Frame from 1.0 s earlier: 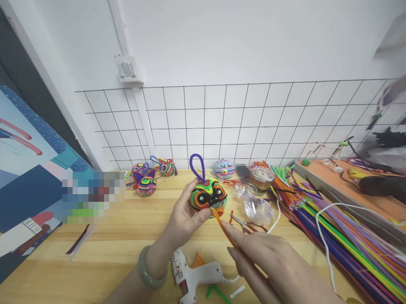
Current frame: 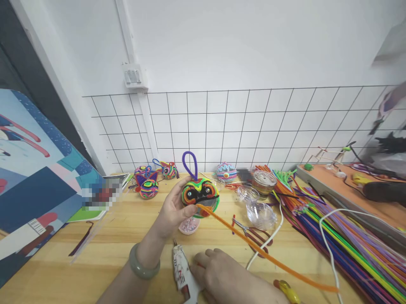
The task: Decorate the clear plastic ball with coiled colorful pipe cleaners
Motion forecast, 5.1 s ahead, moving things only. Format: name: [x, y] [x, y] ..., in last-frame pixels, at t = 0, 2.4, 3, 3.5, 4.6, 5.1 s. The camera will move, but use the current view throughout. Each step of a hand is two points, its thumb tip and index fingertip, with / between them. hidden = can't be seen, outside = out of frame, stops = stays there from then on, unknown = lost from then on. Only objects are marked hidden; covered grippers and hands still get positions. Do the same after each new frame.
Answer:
clear ball decorated with colorful pipe cleaners and purple loop: [200, 198] [185, 188] [185, 188] [184, 188] [173, 183] [178, 185]
white hot glue gun: [187, 279] [254, 220] [256, 220] [254, 219] [242, 201] [228, 230]
long orange pipe cleaner: [257, 248] [233, 237] [233, 237] [233, 237] [238, 232] [239, 231]
left hand: [195, 206]/[193, 177] [184, 202]/[177, 171] [185, 202]/[176, 171] [184, 202]/[174, 170] [164, 192]/[162, 166] [171, 193]/[167, 168]
right hand: [201, 287]/[195, 281] [247, 239]/[237, 216] [246, 241]/[236, 219] [245, 241]/[235, 221] [234, 206]/[234, 208] unknown

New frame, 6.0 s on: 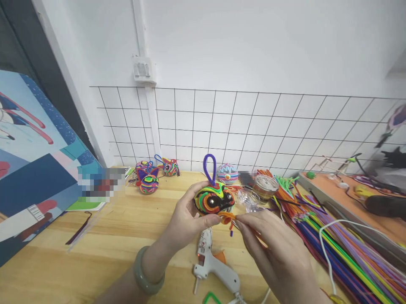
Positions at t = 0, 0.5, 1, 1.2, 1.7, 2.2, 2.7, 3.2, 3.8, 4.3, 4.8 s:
clear ball decorated with colorful pipe cleaners and purple loop: [214, 203] [218, 205] [221, 209] [221, 210] [222, 212] [220, 213] [218, 213] stops
left hand: [221, 218]/[211, 184] [225, 224]/[214, 187] [223, 223]/[215, 191] [223, 220]/[217, 191] [212, 206]/[219, 191] [216, 206]/[217, 193] [215, 200]/[215, 194] [225, 211]/[217, 193] [225, 216]/[217, 195] [224, 218]/[216, 195] [221, 212]/[214, 193]
right hand: [244, 226]/[236, 223] [244, 221]/[239, 225] [239, 219]/[238, 222] [236, 217]/[238, 221] [233, 214]/[237, 218] [231, 215]/[236, 221] [228, 215]/[234, 222] [228, 217]/[233, 223] [228, 217]/[230, 224] [229, 218]/[229, 224] [233, 221]/[231, 216]

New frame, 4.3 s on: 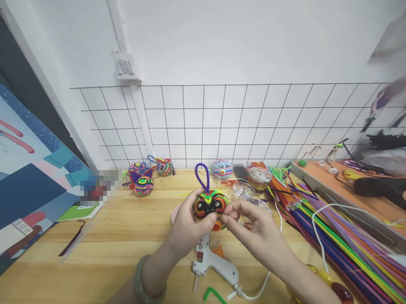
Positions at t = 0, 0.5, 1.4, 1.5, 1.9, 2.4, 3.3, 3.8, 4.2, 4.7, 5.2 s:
clear ball decorated with colorful pipe cleaners and purple loop: [211, 210] [209, 208] [212, 209] [212, 209] [213, 213] [217, 216] [211, 219] [212, 218] [213, 217] [215, 220] [217, 224]
long orange pipe cleaner: [223, 215] [224, 214] [234, 211] [235, 211] [231, 213] [231, 216] [223, 204] [223, 204] [227, 205] [229, 209] [232, 221]
left hand: [217, 214]/[209, 192] [214, 209]/[207, 190] [212, 207]/[207, 188] [211, 208]/[207, 189] [211, 210]/[211, 190] [212, 212]/[214, 193] [211, 204]/[203, 207] [210, 204]/[205, 206] [212, 205]/[211, 200] [209, 205]/[217, 204] [211, 216]/[216, 200]
right hand: [222, 215]/[223, 220] [226, 217]/[224, 212] [233, 209]/[234, 219] [233, 208]/[233, 217] [233, 209]/[234, 215] [232, 212]/[237, 219] [224, 205]/[226, 210] [223, 205]/[226, 210] [228, 206]/[232, 211] [230, 208]/[235, 214] [233, 220]/[239, 221]

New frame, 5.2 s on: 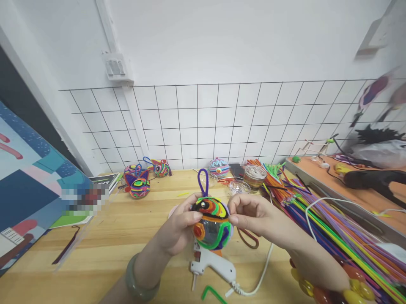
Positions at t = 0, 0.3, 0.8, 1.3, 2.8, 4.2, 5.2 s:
clear ball decorated with colorful pipe cleaners and purple loop: [211, 223] [211, 222] [211, 221] [208, 216] [205, 210] [184, 196] [158, 182]
white hot glue gun: [207, 261] [207, 261] [207, 261] [207, 261] [207, 261] [207, 261] [213, 219]
long orange pipe cleaner: [226, 220] [227, 219] [223, 218] [222, 216] [229, 215] [216, 169] [178, 148]
left hand: [205, 215]/[210, 199] [207, 216]/[210, 198] [209, 215]/[211, 199] [207, 212]/[207, 193] [208, 207]/[202, 190] [176, 186]/[182, 182] [148, 175]/[152, 171]
right hand: [227, 219]/[233, 219] [229, 218]/[233, 218] [226, 217]/[221, 220] [224, 210]/[224, 210] [224, 214]/[227, 223] [233, 236]/[219, 239] [229, 228]/[221, 220]

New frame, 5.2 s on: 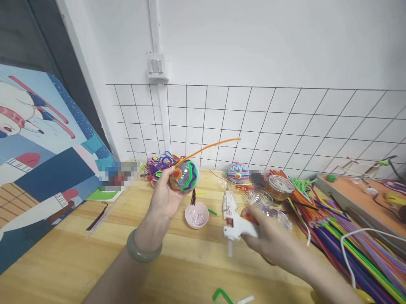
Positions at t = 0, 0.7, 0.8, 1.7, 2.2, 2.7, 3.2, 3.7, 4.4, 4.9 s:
clear ball decorated with colorful pipe cleaners and purple loop: [185, 176] [202, 186] [204, 188] [206, 189] stops
white hot glue gun: [234, 222] [257, 213] [265, 209] stops
long orange pipe cleaner: [207, 146] [232, 164] [234, 166] [240, 169] [244, 173] [243, 173] stops
left hand: [177, 168]/[180, 164] [196, 175]/[197, 175] [199, 176]/[200, 177] [202, 176]/[200, 175] [206, 180]/[205, 177] stops

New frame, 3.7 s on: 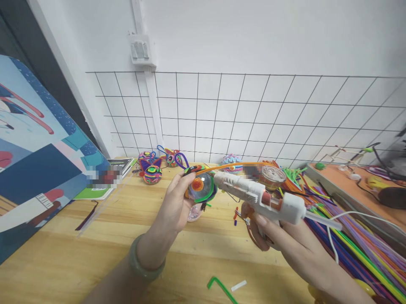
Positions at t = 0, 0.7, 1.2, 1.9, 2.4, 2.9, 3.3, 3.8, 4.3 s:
clear ball decorated with colorful pipe cleaners and purple loop: [200, 185] [200, 184] [199, 184] [189, 178] [187, 176] [201, 185] [217, 199] [222, 204] [226, 207]
white hot glue gun: [259, 199] [259, 199] [258, 198] [276, 194] [207, 269] [205, 274] [215, 274] stops
long orange pipe cleaner: [235, 164] [234, 163] [232, 164] [217, 155] [212, 152] [240, 170] [246, 195] [244, 202] [244, 207]
left hand: [195, 172]/[197, 170] [195, 172]/[197, 170] [194, 172]/[196, 170] [183, 166]/[184, 166] [181, 165]/[182, 164] [198, 174]/[198, 171] [217, 187]/[213, 181] [223, 193]/[218, 184] [224, 199]/[222, 185]
right hand: [253, 216]/[262, 244] [254, 215]/[252, 235] [255, 214]/[249, 230] [269, 215]/[248, 213] [226, 302]/[213, 276] [219, 265]/[215, 269] [252, 206]/[246, 197] [249, 204]/[245, 209] [245, 205]/[248, 215]

